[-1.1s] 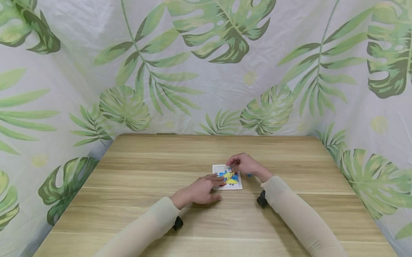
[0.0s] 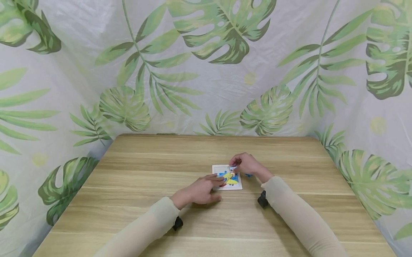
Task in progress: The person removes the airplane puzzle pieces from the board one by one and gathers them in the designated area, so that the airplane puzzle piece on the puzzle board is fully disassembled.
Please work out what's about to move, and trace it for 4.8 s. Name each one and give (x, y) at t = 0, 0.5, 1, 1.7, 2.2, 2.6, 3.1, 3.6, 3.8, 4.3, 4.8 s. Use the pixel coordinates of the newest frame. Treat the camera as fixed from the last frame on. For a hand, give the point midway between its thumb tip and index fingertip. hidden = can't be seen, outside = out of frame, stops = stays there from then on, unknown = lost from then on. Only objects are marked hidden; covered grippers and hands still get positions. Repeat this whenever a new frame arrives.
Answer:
blue corner puzzle piece with orange and yellow marks: (232, 169) (232, 169) (235, 171) (242, 170) (249, 169) (254, 169) (262, 169) (268, 169) (271, 170) (273, 171) (273, 173)
right hand: (224, 168) (224, 166) (226, 165) (235, 164) (241, 162) (247, 162) (254, 162) (260, 164) (262, 164) stops

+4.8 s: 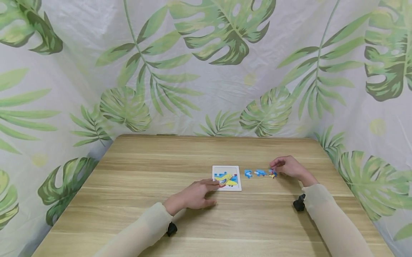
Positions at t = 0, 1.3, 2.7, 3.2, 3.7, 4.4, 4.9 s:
right hand: (263, 168) (245, 163) (220, 168) (215, 170) (213, 171) stops

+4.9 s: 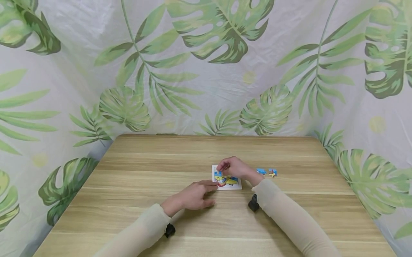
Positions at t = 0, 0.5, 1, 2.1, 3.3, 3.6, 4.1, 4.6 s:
blue puzzle piece with yellow lower edge: (218, 175) (219, 175) (220, 174) (236, 173) (248, 182) stops
right hand: (213, 171) (212, 172) (212, 171) (229, 170) (240, 178) (242, 178) (242, 177) (236, 175)

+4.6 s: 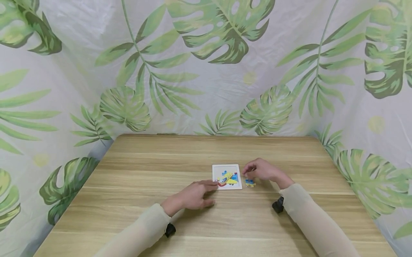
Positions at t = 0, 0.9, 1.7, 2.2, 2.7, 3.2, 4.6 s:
right hand: (236, 174) (224, 169) (219, 170) (219, 170) (219, 170) (219, 170) (226, 169)

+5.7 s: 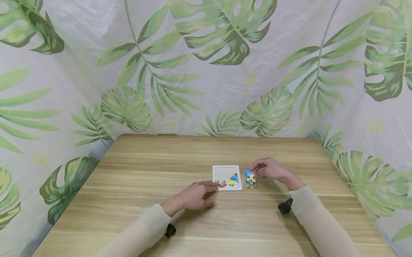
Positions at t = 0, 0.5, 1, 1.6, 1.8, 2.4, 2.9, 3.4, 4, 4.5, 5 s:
mostly yellow puzzle piece with blue tab: (250, 177) (259, 181) (262, 183) stops
right hand: (244, 172) (252, 176) (255, 178) (255, 179) (255, 178) (249, 174) (240, 172) (232, 169) (228, 172) stops

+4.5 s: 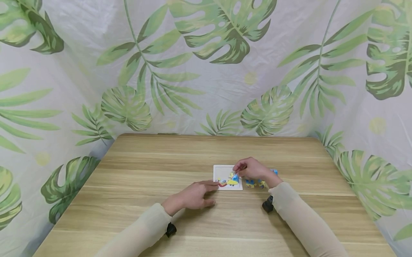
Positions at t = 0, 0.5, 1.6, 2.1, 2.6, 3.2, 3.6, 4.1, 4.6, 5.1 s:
blue and yellow puzzle piece with red spot: (235, 176) (235, 176) (235, 176) (238, 176) (246, 176) (252, 176) (258, 178) (267, 181) (272, 183) (274, 183)
right hand: (228, 172) (227, 172) (227, 171) (231, 171) (237, 170) (245, 171) (251, 173) (259, 176) (263, 178) (265, 179)

